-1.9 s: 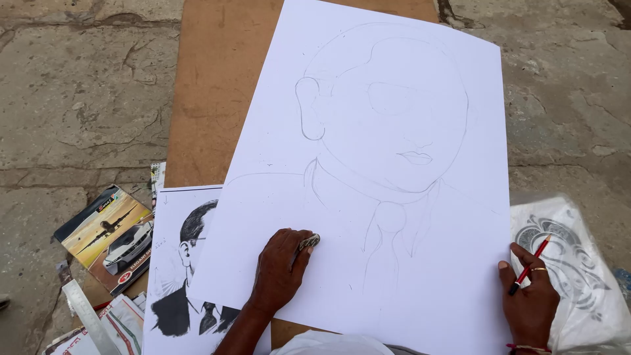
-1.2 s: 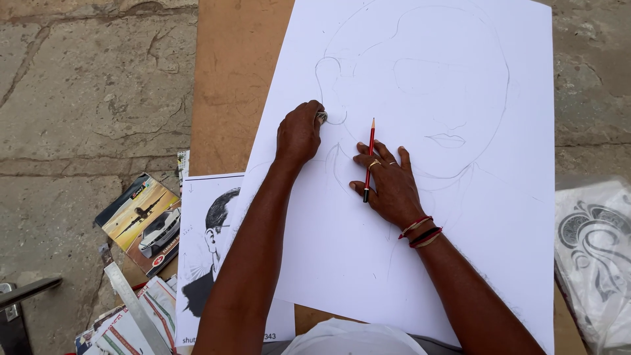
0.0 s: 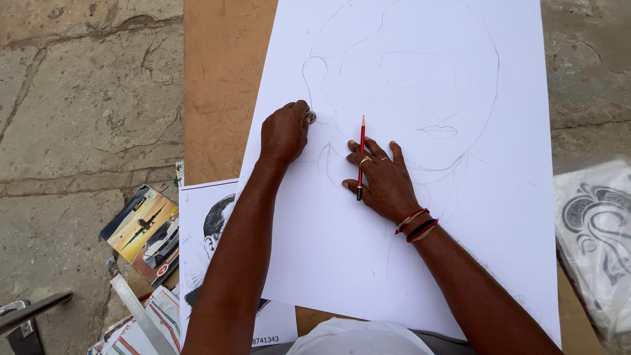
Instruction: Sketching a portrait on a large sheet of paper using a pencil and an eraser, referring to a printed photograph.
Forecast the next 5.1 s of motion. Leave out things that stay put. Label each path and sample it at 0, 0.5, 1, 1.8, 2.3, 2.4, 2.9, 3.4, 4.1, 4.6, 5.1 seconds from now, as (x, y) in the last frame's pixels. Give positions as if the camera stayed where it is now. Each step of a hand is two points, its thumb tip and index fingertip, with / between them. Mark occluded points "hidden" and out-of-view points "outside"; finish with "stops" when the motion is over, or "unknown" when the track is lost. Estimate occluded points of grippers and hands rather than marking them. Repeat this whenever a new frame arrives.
red pencil with black end: (362, 158) (363, 161) (362, 161) (361, 164) (361, 163) (362, 162) (354, 119) (367, 107) (351, 97) (353, 104) (358, 111)
small worn eraser: (310, 117) (315, 124) (320, 126) (312, 117) (326, 122) (330, 115) (268, 119) (257, 135) stops
large white sheet with portrait sketch: (401, 150) (401, 150) (401, 150) (401, 150) (401, 150) (401, 150) (405, 160) (390, 160) (395, 164) stops
left hand: (305, 120)/(305, 116) (311, 123)/(308, 123) (317, 128)/(318, 122) (311, 118)/(308, 117) (321, 123)/(323, 117) (329, 115)/(329, 110) (268, 119)/(266, 114) (258, 136)/(256, 130) stops
right hand: (345, 186)/(350, 162) (346, 186)/(352, 162) (346, 188)/(352, 164) (345, 190)/(350, 166) (344, 190)/(350, 165) (346, 190)/(352, 166) (329, 150)/(345, 117) (359, 106)/(351, 98) (340, 98)/(336, 98) (342, 106)/(337, 106) (346, 115)/(342, 114)

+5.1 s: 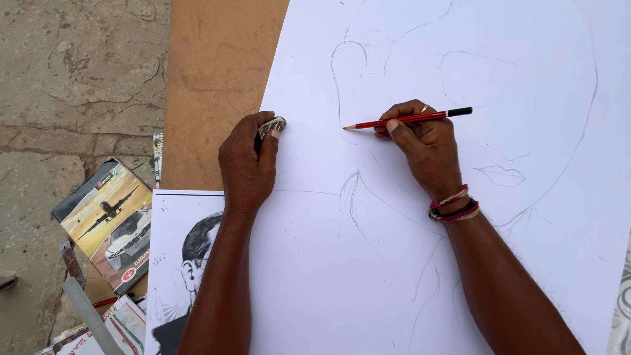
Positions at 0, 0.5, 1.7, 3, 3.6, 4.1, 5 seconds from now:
red pencil with black end: (408, 119) (420, 128) (444, 119) (407, 125) (402, 108) stops
small worn eraser: (272, 126) (272, 127) (272, 126) (270, 129) (271, 129) (272, 130) (345, 99)
left hand: (272, 131)/(270, 118) (272, 131)/(270, 119) (270, 131)/(270, 118) (270, 133)/(269, 120) (270, 133)/(268, 120) (271, 133)/(269, 122) (344, 102)/(336, 105)
right hand: (391, 122)/(385, 118) (401, 130)/(397, 129) (427, 119)/(419, 117) (390, 127)/(384, 123) (386, 108)/(380, 108) (385, 105)/(380, 105) (391, 106)/(390, 86)

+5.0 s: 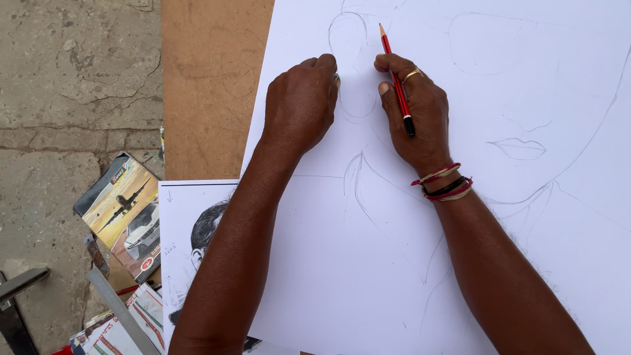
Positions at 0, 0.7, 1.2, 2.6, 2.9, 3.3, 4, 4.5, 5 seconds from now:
red pencil with black end: (397, 80) (392, 90) (393, 89) (325, 192) (427, 105) (398, 79) (394, 86) (397, 92) (406, 97)
small worn eraser: (335, 79) (348, 127) (334, 117) (259, 104) (267, 110) stops
large white sheet with portrait sketch: (454, 176) (454, 176) (454, 176) (438, 182) stops
left hand: (334, 82)/(326, 85) (350, 131)/(344, 132) (331, 117)/(332, 115) (258, 106)/(258, 97) (269, 111)/(269, 104) (269, 113)/(269, 103) (269, 111)/(269, 103) stops
right hand: (382, 83)/(380, 60) (377, 95)/(377, 71) (378, 93)/(377, 70) (312, 213)/(302, 175) (403, 105)/(393, 88) (383, 76)/(374, 80) (377, 87)/(370, 89) (380, 95)/(373, 96) (389, 102)/(382, 103)

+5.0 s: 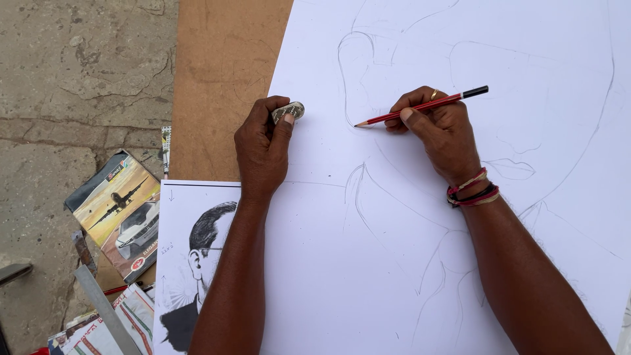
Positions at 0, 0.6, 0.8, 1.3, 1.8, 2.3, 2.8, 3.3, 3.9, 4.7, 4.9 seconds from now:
red pencil with black end: (421, 107) (411, 103) (417, 108) (446, 112) (452, 131) (438, 147) (436, 139) (438, 139) (439, 145) (436, 158) (441, 141)
right hand: (404, 111)/(396, 112) (393, 105)/(388, 106) (399, 110)/(392, 111) (426, 114)/(419, 113) (437, 127)/(429, 128) (429, 143)/(421, 140) (425, 134)/(417, 130) (427, 134)/(420, 131) (429, 140)/(420, 136) (424, 154)/(416, 151) (429, 137)/(423, 133)

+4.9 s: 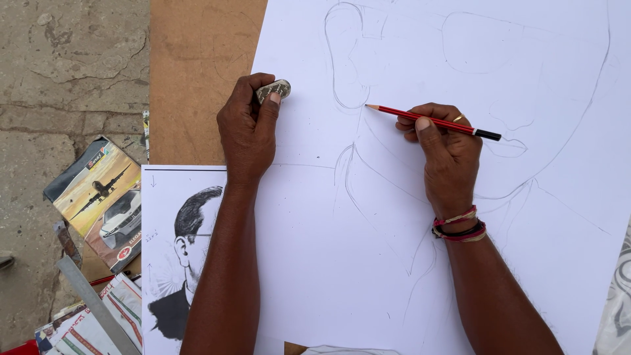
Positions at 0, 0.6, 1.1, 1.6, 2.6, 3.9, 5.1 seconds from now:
red pencil with black end: (433, 121) (431, 130) (437, 114) (433, 119) (434, 115) (442, 172) outside
small worn eraser: (273, 91) (274, 91) (273, 90) (272, 90) (272, 90) (276, 94) (260, 190)
left hand: (276, 92)/(275, 85) (274, 92)/(274, 84) (275, 91)/(274, 84) (274, 93)/(273, 83) (274, 92)/(273, 84) (278, 97)/(277, 88) (263, 195)/(262, 182)
right hand: (421, 117)/(414, 114) (421, 126)/(413, 124) (426, 110)/(417, 108) (422, 116)/(414, 113) (423, 113)/(414, 110) (431, 170)/(423, 160) (616, 293)/(630, 284)

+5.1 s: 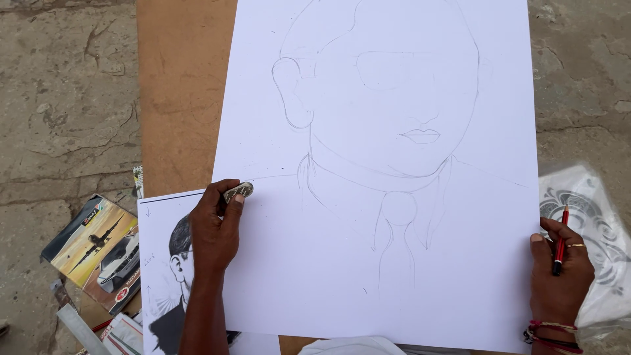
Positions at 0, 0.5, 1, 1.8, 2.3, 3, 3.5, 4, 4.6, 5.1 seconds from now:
red pencil with black end: (561, 240) (550, 236) (482, 246) (365, 250) (367, 249) (353, 116) (353, 116) (366, 114) (371, 113) (356, 116)
small worn eraser: (239, 191) (272, 227) (275, 228) (308, 246) (306, 245) (305, 247) (308, 246) (313, 247) (313, 245) (309, 250)
large white sheet with portrait sketch: (380, 158) (369, 156) (378, 160) (368, 165) stops
left hand: (241, 195)/(239, 186) (274, 231)/(272, 215) (276, 230)/(275, 219) (308, 251)/(308, 240) (306, 250)/(306, 239) (306, 250)/(306, 241) (309, 249)/(310, 241) (312, 252)/(312, 242) (314, 249)/(313, 241) (308, 253)/(308, 243)
right hand: (535, 236)/(545, 228) (520, 235)/(539, 221) (452, 251)/(472, 229) (350, 270)/(347, 243) (350, 268)/(348, 242) (346, 114)/(341, 112) (347, 113)/(341, 110) (359, 111)/(355, 108) (364, 114)/(359, 113) (350, 114)/(345, 113)

